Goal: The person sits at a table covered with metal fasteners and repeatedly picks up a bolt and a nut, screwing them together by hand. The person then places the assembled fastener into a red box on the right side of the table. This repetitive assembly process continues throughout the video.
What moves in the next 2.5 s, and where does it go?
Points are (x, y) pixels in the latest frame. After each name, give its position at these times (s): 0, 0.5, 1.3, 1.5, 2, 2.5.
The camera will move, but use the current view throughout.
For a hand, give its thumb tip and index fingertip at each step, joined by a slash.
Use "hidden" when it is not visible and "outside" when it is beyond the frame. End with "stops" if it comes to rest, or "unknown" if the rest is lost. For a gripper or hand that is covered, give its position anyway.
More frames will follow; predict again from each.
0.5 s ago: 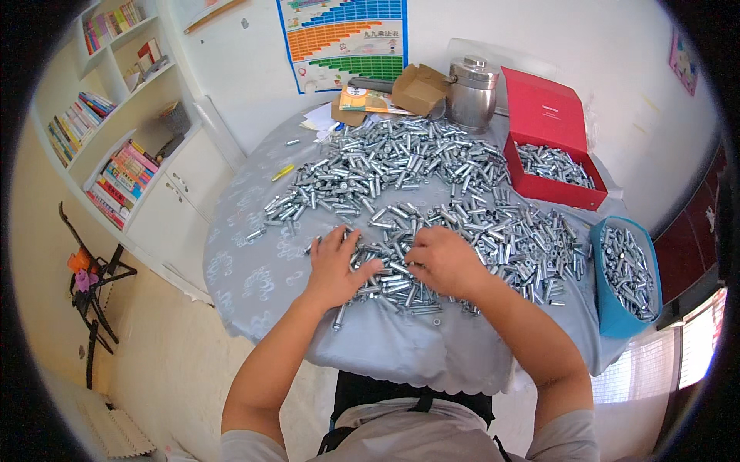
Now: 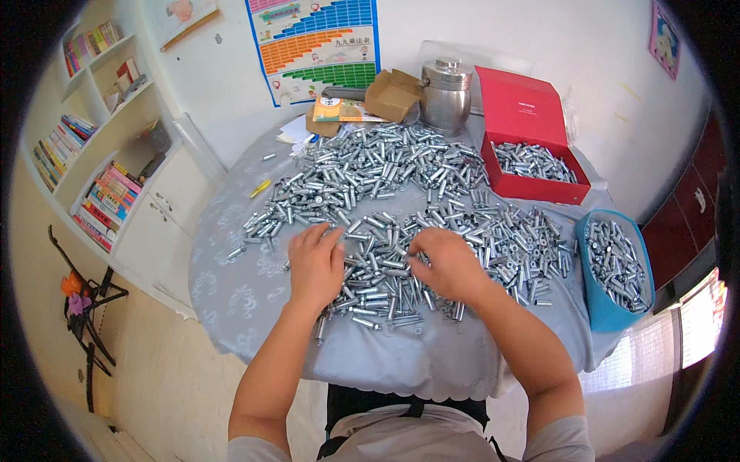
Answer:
left hand: (341, 247)/(338, 232) (444, 241)/(443, 220) (440, 246)/(442, 237) stops
right hand: (413, 261)/(417, 252) (468, 235)/(461, 231) (466, 242)/(463, 234) stops

